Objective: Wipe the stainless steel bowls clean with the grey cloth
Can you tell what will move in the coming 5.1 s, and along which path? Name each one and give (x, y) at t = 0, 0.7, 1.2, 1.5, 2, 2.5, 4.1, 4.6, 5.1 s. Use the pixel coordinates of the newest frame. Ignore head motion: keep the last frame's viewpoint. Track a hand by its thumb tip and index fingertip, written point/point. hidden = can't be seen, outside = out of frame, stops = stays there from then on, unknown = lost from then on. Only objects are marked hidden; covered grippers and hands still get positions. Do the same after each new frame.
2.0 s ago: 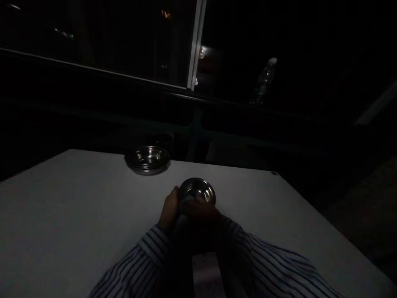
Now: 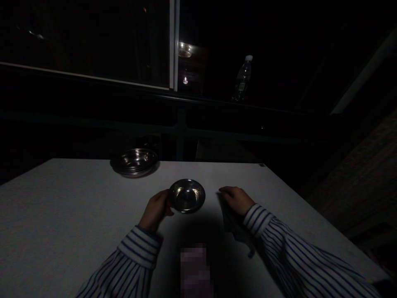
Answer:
small stainless steel bowl: (187, 196) (192, 187) (206, 185) (222, 175) (241, 172) stops
grey cloth: (234, 222) (230, 215) stops
left hand: (171, 192)/(176, 193) (174, 189)/(174, 183) (190, 187)/(189, 182) (208, 178)/(208, 176) (231, 173)/(232, 173) (228, 173)/(228, 175) (183, 249)/(181, 234) (180, 230)/(181, 221) (156, 201)/(160, 206)
right hand: (223, 193)/(218, 191) (212, 187)/(209, 185) (226, 178)/(219, 176) (239, 171)/(234, 167) (253, 169)/(250, 167) (259, 173)/(255, 171) unknown

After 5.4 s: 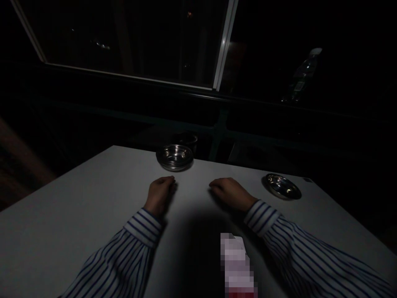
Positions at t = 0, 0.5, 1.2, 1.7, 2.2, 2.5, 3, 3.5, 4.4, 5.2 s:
wider stainless steel bowl: (175, 155) (175, 155) (171, 155) (170, 155) (169, 152) (169, 149) (170, 147) (184, 146) (233, 194) (235, 194)
grey cloth: (268, 227) (268, 227) (268, 227) (268, 227) (268, 227) (268, 227) (268, 227) (268, 227) (268, 227) (261, 221)
left hand: (176, 177)/(175, 180) (156, 157)/(159, 156) (154, 155)/(157, 155) (155, 155)/(159, 157) (161, 150)/(163, 157) (163, 152)/(164, 153) (161, 151)/(160, 148) (169, 152)/(170, 147) (213, 189)/(212, 183) (213, 184)/(208, 178)
right hand: (212, 187)/(207, 188) (195, 156)/(193, 158) (173, 163)/(173, 164) (172, 160)/(173, 162) (171, 157)/(170, 157) (169, 159)/(166, 158) (187, 148)/(186, 148) (205, 145)/(203, 142) (247, 199)/(247, 198) (269, 219)/(262, 214)

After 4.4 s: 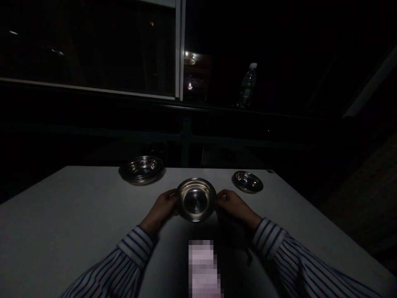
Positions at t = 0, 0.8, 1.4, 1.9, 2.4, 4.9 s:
wider stainless steel bowl: (196, 199) (200, 199) (206, 196) (206, 196) hidden (196, 196)
grey cloth: (234, 228) (230, 220) (238, 208) (220, 207) (220, 199) (190, 213)
left hand: (181, 198)/(182, 191) (181, 193)/(178, 187) (227, 199)/(221, 191) (217, 194)/(219, 188) (209, 189)/(209, 185) (181, 196)/(186, 202)
right hand: (215, 201)/(215, 200) (236, 216)/(231, 212) (247, 193)/(243, 189) (242, 191)/(240, 177) (231, 187)/(228, 185) (190, 219)/(183, 210)

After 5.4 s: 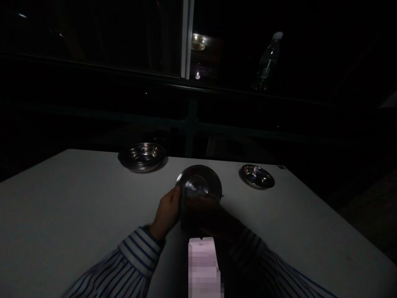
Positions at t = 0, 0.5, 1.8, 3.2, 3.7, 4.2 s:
grey cloth: (192, 206) hidden (195, 201) (205, 199) (210, 195) (207, 199)

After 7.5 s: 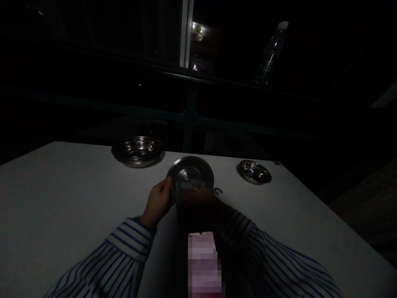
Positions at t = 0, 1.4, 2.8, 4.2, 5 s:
grey cloth: (190, 188) (180, 197) hidden (204, 190) (180, 195)

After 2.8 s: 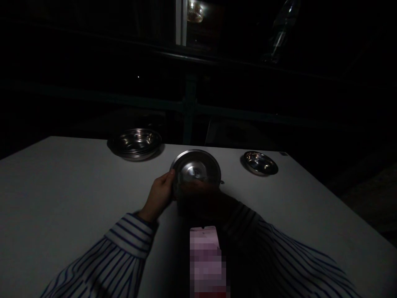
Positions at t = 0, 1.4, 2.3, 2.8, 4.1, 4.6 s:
grey cloth: hidden (206, 183) (181, 188) (207, 181) (186, 188) (181, 192)
left hand: (177, 171)/(178, 182) (175, 170)/(179, 181) (174, 170)/(176, 182) (177, 170)/(180, 178) (173, 170)/(178, 170) (171, 169)/(175, 170)

